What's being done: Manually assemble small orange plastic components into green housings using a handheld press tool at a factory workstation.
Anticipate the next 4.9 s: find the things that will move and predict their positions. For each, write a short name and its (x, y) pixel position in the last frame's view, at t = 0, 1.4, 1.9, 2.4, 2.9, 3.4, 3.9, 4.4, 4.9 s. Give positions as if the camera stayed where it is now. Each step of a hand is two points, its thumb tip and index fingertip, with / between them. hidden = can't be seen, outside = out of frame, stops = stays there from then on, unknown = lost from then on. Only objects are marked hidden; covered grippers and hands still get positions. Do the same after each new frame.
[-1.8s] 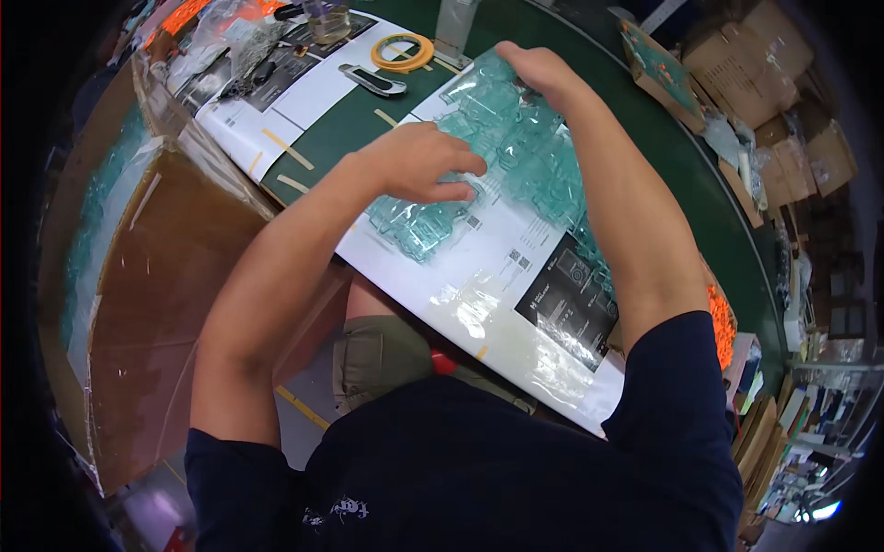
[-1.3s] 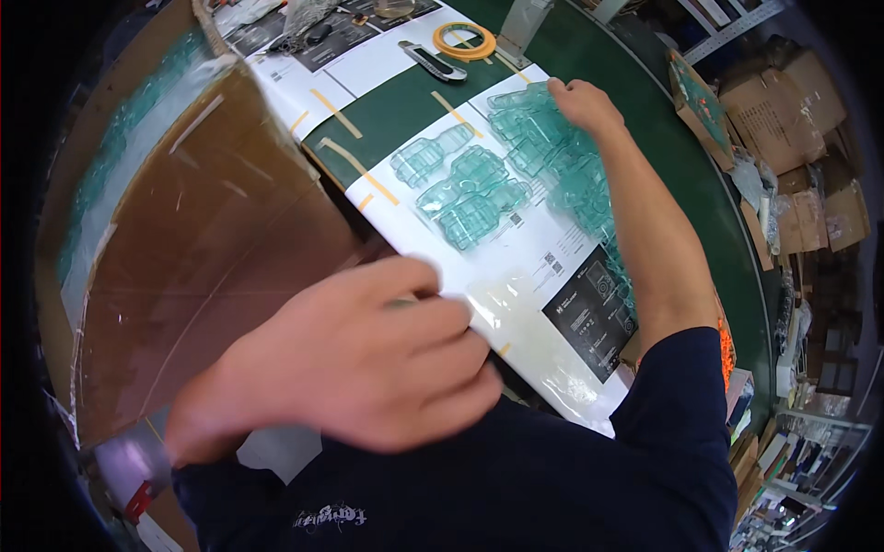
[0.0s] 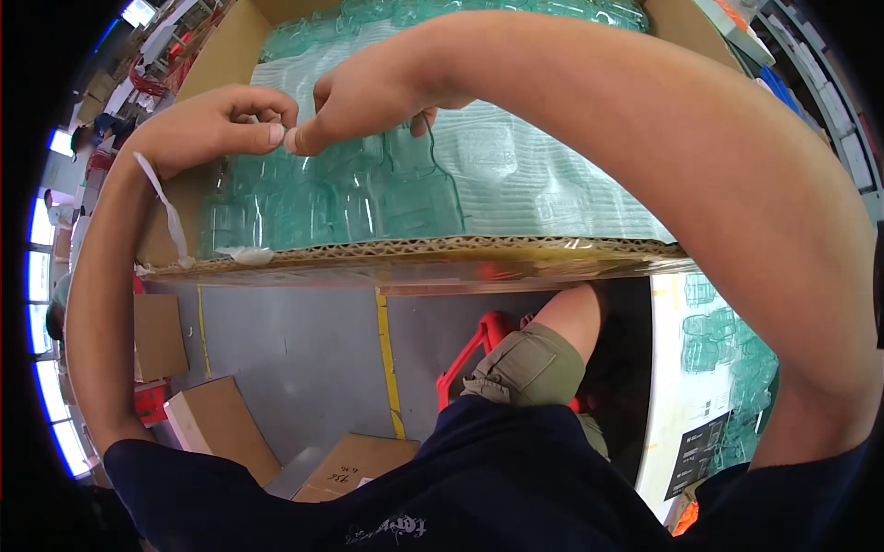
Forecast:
bunch of clear green housings: (387, 179) (352, 138) (356, 131) (642, 261) (814, 413) (730, 427) (746, 422) (746, 422) hidden
bunch of clear green housings: (256, 200) (249, 182) (245, 177) (279, 75) (752, 455) (723, 335) (713, 319) (706, 321) (736, 337)
left hand: (288, 142)/(285, 143) (277, 129)/(286, 127) (272, 121)/(278, 122) (222, 39)/(244, 23) (727, 444)/(813, 276) (754, 341)/(757, 314) (754, 298)/(752, 277) (729, 285)/(720, 267) (691, 351)/(703, 336)
right hand: (293, 151)/(333, 127) (291, 146)/(331, 139) (290, 142)/(327, 133) (369, 45)/(398, 53) (845, 385)/(852, 363) (723, 400)/(723, 385) (759, 351)/(754, 348) (767, 360)/(762, 352) (735, 365)/(737, 368)

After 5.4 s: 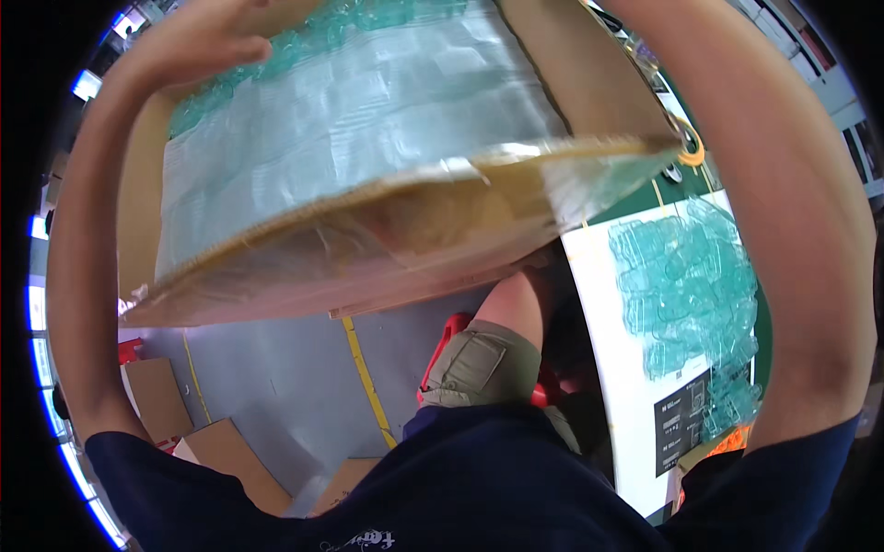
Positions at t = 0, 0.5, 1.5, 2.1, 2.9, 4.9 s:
white foam sheet: (359, 127) (359, 127) (359, 127) (359, 127) (359, 127) (444, 400)
bunch of clear green housings: (407, 11) (419, 12) (707, 270) (718, 332) (695, 316) (695, 316)
bunch of clear green housings: (297, 41) (319, 37) hidden (709, 254) (687, 244) (687, 244)
left hand: (252, 53)/outside (294, 64)/(333, 3) (581, 143)/(589, 80) (711, 301)/(728, 257) outside/(285, 481) unknown
right hand: outside (428, 20)/outside (808, 330)/(808, 284) (695, 382)/(682, 356) (738, 368)/(733, 342) (563, 499)/(559, 465)

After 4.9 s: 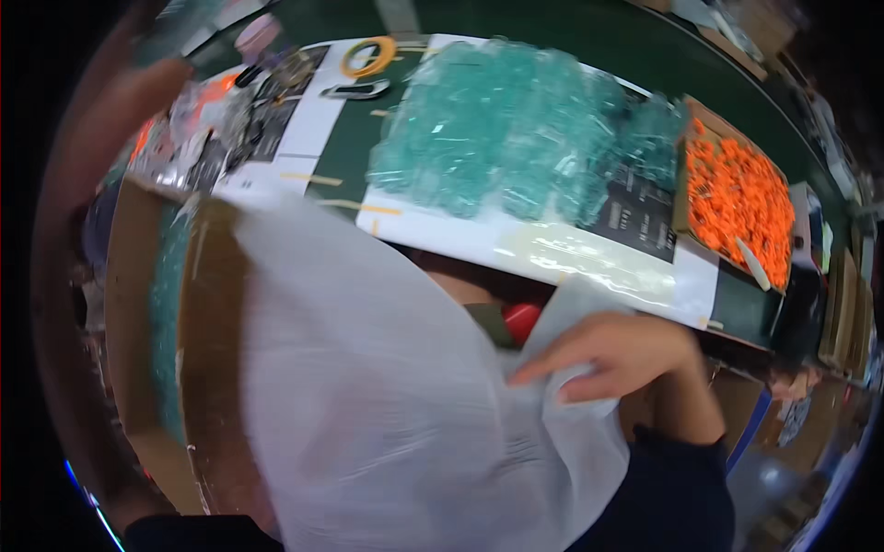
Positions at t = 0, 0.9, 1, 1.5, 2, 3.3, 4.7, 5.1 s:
white foam sheet: (401, 400) (673, 473) (675, 483) (673, 423) (673, 423) hidden hidden hidden
white applicator bottle: (753, 264) (753, 264) (753, 264) (753, 264) (753, 264) (763, 278) (689, 302) (716, 315)
clear green plastic housing: hidden hidden hidden hidden hidden (659, 284) (644, 264) (644, 264)
bunch of clear green housings: hidden (582, 95) (577, 101) (564, 110) (564, 110) hidden hidden hidden
right hand: (573, 388)/(533, 366) (685, 486)/(682, 482) (696, 483)/(695, 482) (694, 446)/(691, 444) (687, 369)/(690, 355) (766, 263)/(757, 259) (724, 259)/(701, 269) (786, 303)/(767, 323)

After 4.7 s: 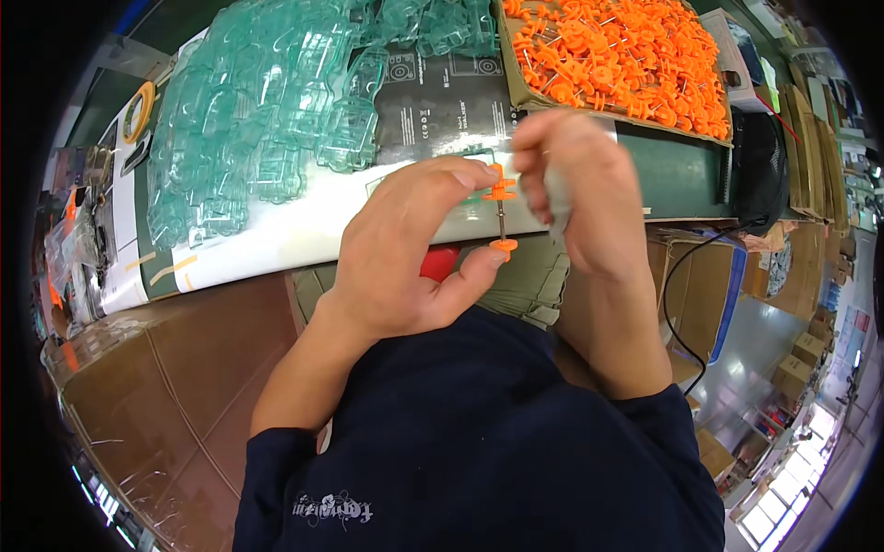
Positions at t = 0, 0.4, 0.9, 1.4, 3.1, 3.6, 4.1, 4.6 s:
white applicator bottle: (558, 196) (607, 206) (606, 205) (599, 215) hidden (576, 185) (575, 188) (585, 203)
clear green plastic housing: (442, 179) (442, 179) (442, 179) (442, 179) (473, 184) (476, 187) (474, 189) (482, 191)
orange wheel axle: (501, 211) (509, 217) (503, 215) (504, 221) (490, 183) (492, 183) (494, 185) (497, 188)
left hand: (488, 250)/(491, 181) (498, 255)/(488, 173) (490, 254)/(481, 176) (489, 260)/(479, 181) (480, 204)/(483, 146) (484, 207)/(490, 152) (484, 208)/(491, 156) (486, 210)/(494, 160)
right hand: (580, 115)/(542, 148) (735, 167)/(703, 221) (735, 181)/(703, 217) (735, 204)/(693, 243) unknown

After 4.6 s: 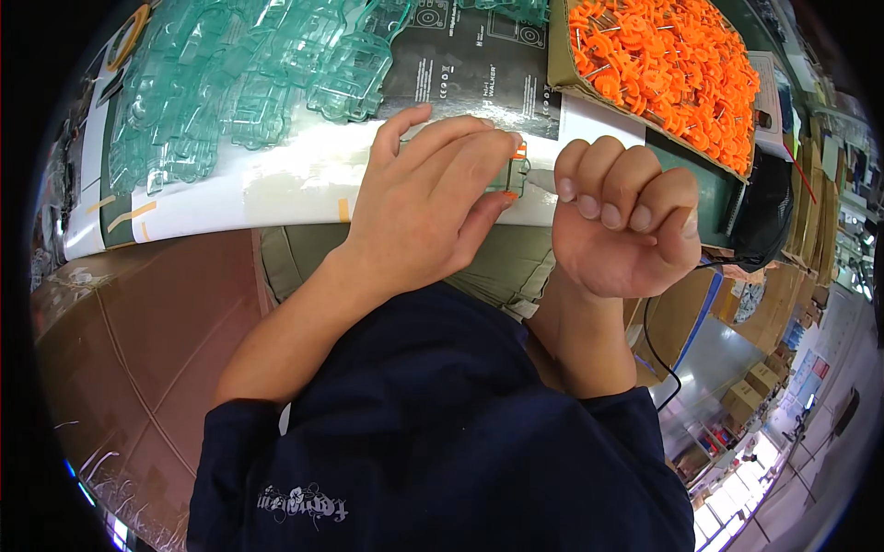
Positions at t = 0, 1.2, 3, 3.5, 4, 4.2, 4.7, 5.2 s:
white applicator bottle: (608, 210) (591, 176) (588, 163) (590, 213) (576, 209) (590, 209) (612, 210) (613, 210)
clear green plastic housing: (500, 172) (496, 170) (498, 176) (504, 171) (510, 175) (502, 168) (544, 1) outside
orange wheel axle: (512, 171) (509, 171) (510, 174) (508, 172) (511, 175) (505, 166) outside outside
left hand: (493, 192)/(517, 140) (486, 194)/(511, 141) (487, 196)/(507, 140) (490, 192)/(512, 141) (489, 193)/(511, 147) (485, 196)/(509, 144) (500, 1)/outside outside
right hand: (690, 212)/(643, 226) (663, 141)/(617, 180) (643, 108)/(611, 161) (683, 203)/(633, 231) (652, 199)/(599, 230) (663, 168)/(615, 202) (679, 174)/(655, 194) (667, 178)/(638, 200)

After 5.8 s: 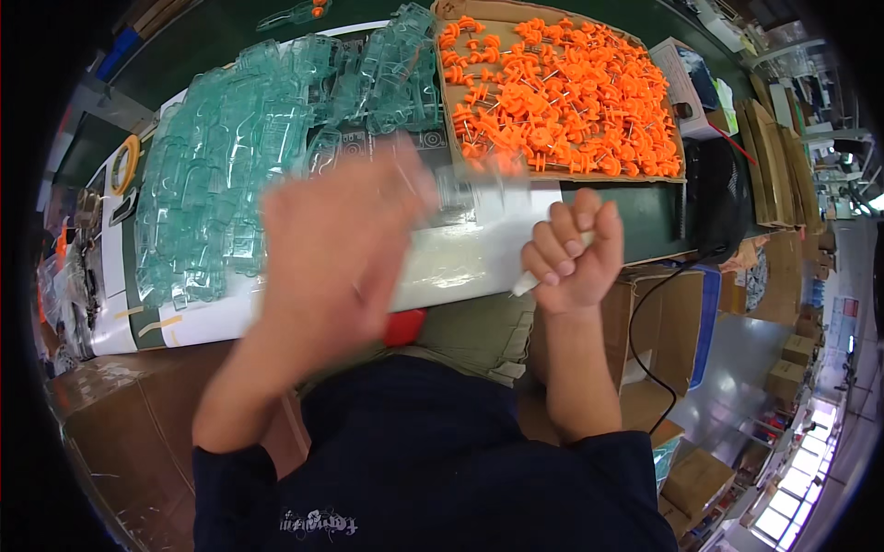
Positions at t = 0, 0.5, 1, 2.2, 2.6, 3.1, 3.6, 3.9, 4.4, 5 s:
white applicator bottle: (552, 262) (529, 146) (561, 172) (499, 265) (494, 274) (504, 258) (500, 261) (493, 251) (469, 237) (495, 273)
clear green plastic housing: (456, 186) (462, 273) (401, 265) (397, 270) (397, 270) (397, 270) (430, 261) (431, 263) (432, 266) (438, 262)
orange wheel axle: hidden hidden (494, 178) (430, 284) (432, 278) (437, 279) (434, 260) (439, 260) stops
left hand: (384, 236)/(413, 178) (435, 308)/(445, 264) (378, 298)/(380, 254) (429, 316)/(402, 250) (431, 313)/(401, 246) (433, 308)/(410, 248) (428, 280)/(429, 235) stops
right hand: (610, 198)/(590, 226) (515, 152)/(530, 142) (518, 169)/(522, 158) (624, 219)/(584, 281) (615, 216)/(577, 279) (620, 215)/(578, 271) (593, 212)/(558, 263) (566, 206)/(529, 255) (495, 167)/(488, 226) (557, 230)/(533, 278)

